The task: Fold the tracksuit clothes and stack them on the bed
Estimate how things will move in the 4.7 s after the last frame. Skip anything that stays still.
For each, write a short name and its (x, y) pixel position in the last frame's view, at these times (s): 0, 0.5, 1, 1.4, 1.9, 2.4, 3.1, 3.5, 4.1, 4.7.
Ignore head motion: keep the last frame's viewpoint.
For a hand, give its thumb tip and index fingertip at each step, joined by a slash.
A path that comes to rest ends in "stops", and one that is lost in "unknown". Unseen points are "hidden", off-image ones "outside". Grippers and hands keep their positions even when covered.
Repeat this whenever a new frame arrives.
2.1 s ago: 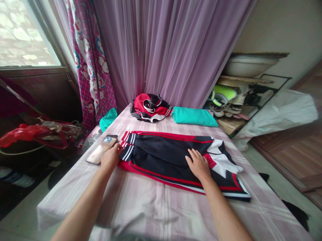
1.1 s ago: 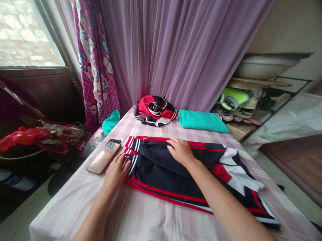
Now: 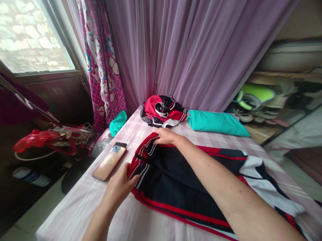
red and navy tracksuit pants: (194, 184) (223, 193) (227, 189) (222, 189) (224, 192) (217, 189) (216, 189) (230, 191) (246, 192) (263, 193)
left hand: (137, 175)/(133, 172) (199, 181)/(200, 176) (243, 205)/(227, 185) (213, 189)/(204, 168) (195, 158)/(195, 158) (186, 141)/(182, 141) (180, 140)/(176, 142) (189, 152)/(189, 146) (215, 202)/(216, 199) (223, 208)/(215, 198)
right hand: (154, 143)/(151, 139) (202, 143)/(196, 142) (214, 151)/(206, 150) (220, 148)/(211, 142) (199, 151)/(197, 145) (199, 151)/(198, 144) (200, 151)/(202, 144) (205, 149)/(201, 145) (208, 145)/(209, 143) (205, 144)/(203, 137)

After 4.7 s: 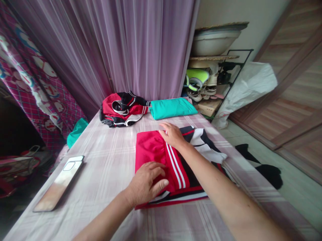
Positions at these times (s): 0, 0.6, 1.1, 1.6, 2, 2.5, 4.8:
red and navy tracksuit pants: (174, 164) (170, 170) (170, 170) (167, 169) (143, 182) (132, 187) (160, 162)
left hand: (169, 183)/(167, 177) (171, 188)/(174, 169) (132, 151)/(133, 145) (143, 141)/(139, 139) (119, 152)/(113, 141) (104, 158)/(115, 150) unknown
right hand: (160, 132)/(158, 126) (160, 141)/(159, 133) (157, 168)/(153, 156) (170, 170)/(169, 159) (157, 170)/(155, 160) (147, 216)/(142, 193) (182, 143)/(184, 133)

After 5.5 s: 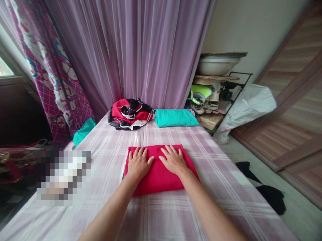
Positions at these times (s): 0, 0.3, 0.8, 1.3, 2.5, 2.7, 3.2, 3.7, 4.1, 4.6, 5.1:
left hand: (153, 157)/(148, 149) (153, 156)/(149, 149) (150, 165)/(147, 155) (129, 151)/(128, 148) (127, 155)/(126, 156) (128, 155)/(124, 153) (150, 157)/(145, 150) (142, 160)/(139, 151) (128, 168)/(128, 160) (128, 173)/(126, 173) (128, 177)/(123, 178)
right hand: (160, 157)/(162, 149) (160, 156)/(161, 149) (161, 156)/(161, 149) (185, 148)/(187, 146) (179, 145)/(180, 145) (178, 147)/(180, 144) (156, 155)/(157, 148) (173, 158)/(170, 152) (188, 163)/(187, 160) (189, 168)/(188, 169) (189, 171)/(189, 168)

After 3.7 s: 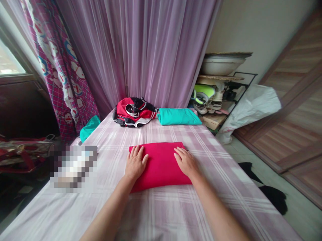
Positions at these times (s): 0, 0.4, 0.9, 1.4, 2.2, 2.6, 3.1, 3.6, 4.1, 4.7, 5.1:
red and navy tracksuit pants: (161, 165) (161, 165) (161, 165) (162, 165) (168, 129) (180, 107) (180, 112) stops
red, white and navy zip jacket with badge: (134, 110) (134, 110) (134, 110) (134, 110) (134, 110) (134, 110) (134, 110) (134, 110) (136, 111) (138, 123) (138, 135)
left hand: (146, 155)/(143, 148) (133, 162)/(132, 156) (132, 167)/(131, 167) (133, 170)/(128, 172) (154, 126)/(149, 126) (166, 110)/(161, 109) (154, 133)/(153, 133) (138, 127)/(138, 126) (131, 115)/(130, 116) (136, 155)/(138, 155) (142, 172)/(142, 176)
right hand: (176, 154)/(173, 149) (191, 160)/(189, 157) (191, 165)/(190, 165) (191, 167)/(191, 165) (192, 125)/(189, 122) (199, 105)/(203, 103) (190, 131)/(191, 129) (170, 140)/(167, 138) (169, 140)/(166, 139) (170, 139)/(167, 138) (169, 146)/(167, 148)

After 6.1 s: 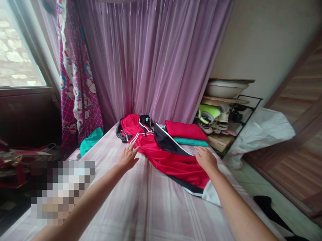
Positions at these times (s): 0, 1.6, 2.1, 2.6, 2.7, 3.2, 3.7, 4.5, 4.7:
red, white and navy zip jacket with badge: (171, 162) (144, 186) (150, 190) (147, 192) (148, 192) (150, 177) (157, 178) (155, 177) (154, 177)
left hand: (136, 158)/(140, 147) (133, 158)/(137, 151) (128, 163)/(129, 162) (124, 167)/(119, 169) (123, 167)/(121, 166) (126, 136)/(126, 134) (125, 157)/(126, 154) (121, 169)/(122, 160) (121, 169)/(122, 160)
right hand: (196, 152)/(194, 148) (166, 170)/(165, 164) (197, 184)/(204, 193) (164, 156)/(168, 161) (160, 160)/(164, 161) (195, 121)/(196, 118) (190, 157)/(192, 155) (192, 158)/(192, 157) (189, 157)/(187, 156)

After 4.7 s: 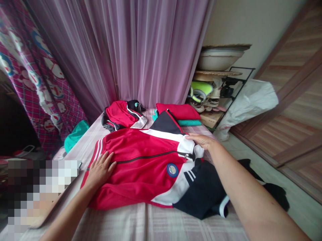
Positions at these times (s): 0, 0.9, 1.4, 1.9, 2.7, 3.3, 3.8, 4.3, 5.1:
red, white and navy zip jacket with badge: (150, 163) (152, 165) (145, 166) (142, 162) (152, 159) (151, 159) (150, 173) (151, 168) (153, 166)
left hand: (113, 162)/(113, 152) (115, 164)/(116, 157) (100, 139)/(101, 138) (104, 133)/(102, 136) (113, 168)/(115, 160) (103, 206)/(108, 182) (95, 218)/(101, 210) (89, 193)/(89, 190) (91, 192)/(90, 183)
right hand: (183, 139)/(181, 138) (185, 152)/(190, 156) (158, 126)/(155, 123) (159, 123)/(160, 121) (193, 151)/(190, 147) (231, 160)/(225, 153) (225, 205)/(240, 211) (213, 202)/(219, 203) (209, 161)/(207, 159)

